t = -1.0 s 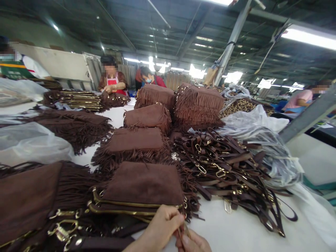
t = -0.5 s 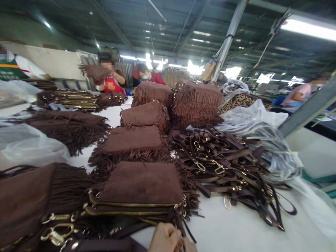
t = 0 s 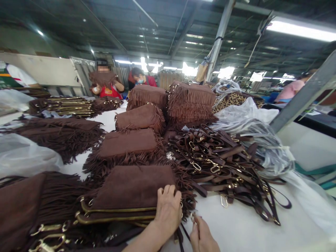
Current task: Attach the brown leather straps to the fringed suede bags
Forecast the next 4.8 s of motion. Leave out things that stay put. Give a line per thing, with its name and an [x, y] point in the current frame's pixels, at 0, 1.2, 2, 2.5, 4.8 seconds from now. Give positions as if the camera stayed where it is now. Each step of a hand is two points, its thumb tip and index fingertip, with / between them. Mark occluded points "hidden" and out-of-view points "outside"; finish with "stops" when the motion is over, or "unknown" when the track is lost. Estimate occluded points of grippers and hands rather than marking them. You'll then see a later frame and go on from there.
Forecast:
brown fringed suede bag: [136, 186] [134, 186] [137, 185] [135, 179] [136, 181]
brown leather strap with gold clasp: [195, 223] [200, 220] [213, 213] [204, 203] [204, 203]
left hand: [178, 202]/[180, 198] [173, 192]/[176, 198] [151, 207]/[160, 193] [150, 178]/[156, 170] unknown
right hand: [196, 222]/[193, 213] [181, 194]/[178, 192] [192, 198]/[188, 194] [178, 194]/[176, 191] [186, 214]/[183, 206]

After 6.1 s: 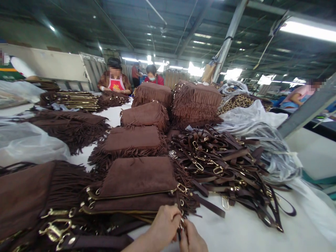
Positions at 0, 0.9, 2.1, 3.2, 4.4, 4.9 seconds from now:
brown fringed suede bag: [134, 204] [130, 204] [128, 202] [133, 202] [139, 199] [139, 199]
brown leather strap with gold clasp: [182, 228] [190, 206] [204, 217] [216, 231] stops
brown leather strap with gold clasp: hidden hidden hidden [182, 223] [201, 222] [194, 228]
left hand: [177, 215]/[182, 222] [177, 200]/[178, 202] [163, 207]/[170, 197] [175, 214]/[175, 210] [201, 209]/[199, 214] [188, 207]/[188, 221]
right hand: [185, 225]/[181, 220] [190, 201]/[187, 196] [190, 198]/[187, 196] [178, 223]/[179, 213] [199, 228]/[201, 210] [192, 228]/[188, 216]

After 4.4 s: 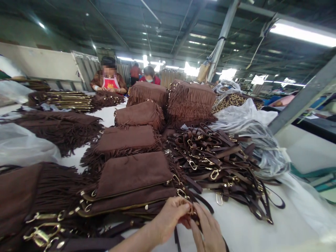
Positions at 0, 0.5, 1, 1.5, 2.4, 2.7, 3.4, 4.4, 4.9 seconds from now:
brown fringed suede bag: [129, 213] [129, 213] [129, 213] [129, 213] [135, 214] [133, 212] [134, 210] [131, 206] [129, 202]
brown leather strap with gold clasp: [194, 218] [187, 225] [181, 237] [183, 226] [187, 210] [184, 204] [182, 203] [188, 199] [195, 201]
left hand: [193, 205]/[192, 211] [182, 204]/[182, 218] [182, 228]/[185, 230] [173, 220]/[178, 221] [174, 205]/[173, 207] [176, 208]/[175, 212] [171, 207]/[174, 208] [162, 225]/[174, 219] [161, 208]/[169, 203]
right hand: [193, 225]/[194, 207] [186, 225]/[182, 214] [181, 239]/[177, 226] unknown

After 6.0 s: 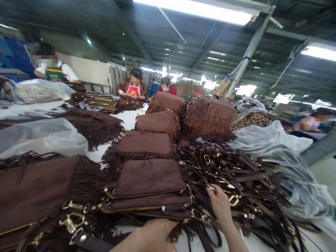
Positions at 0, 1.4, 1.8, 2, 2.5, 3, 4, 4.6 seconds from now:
brown leather strap with gold clasp: [211, 190] outside outside outside outside [194, 238] outside outside
left hand: outside/[184, 221] [191, 240]/outside [182, 250]/outside [174, 249]/outside [172, 239]/[176, 229] [176, 218]/[176, 218] [175, 216]/[179, 218] [180, 214]/[178, 219]

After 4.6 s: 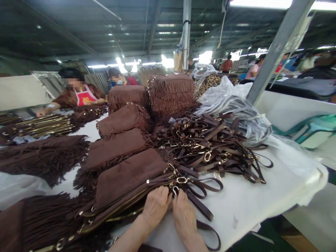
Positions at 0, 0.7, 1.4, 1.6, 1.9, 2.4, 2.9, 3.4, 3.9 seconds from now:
brown fringed suede bag: [131, 177] [131, 177] [131, 177] [131, 177] [131, 177] [131, 176] [132, 184] stops
brown fringed suede bag: [129, 200] [129, 200] [129, 200] [129, 200] [123, 207] [139, 202] stops
brown leather strap with gold clasp: [202, 227] [202, 224] [199, 220] [204, 228] [200, 224] [197, 222] [203, 226] [207, 231] [211, 231]
left hand: [168, 192]/[168, 197] [167, 191]/[167, 196] [167, 188]/[166, 192] [169, 195]/[167, 196] [153, 206]/[160, 193] [140, 185]/[149, 178] [138, 197]/[148, 191] [146, 205]/[151, 195] [143, 196]/[153, 189]
right hand: [179, 197]/[177, 192] [177, 196]/[176, 191] [175, 196]/[172, 193] [178, 201]/[175, 200] [184, 206]/[182, 201] [183, 207]/[180, 204] [183, 209]/[179, 205] [183, 209]/[178, 204] [184, 209]/[179, 207]

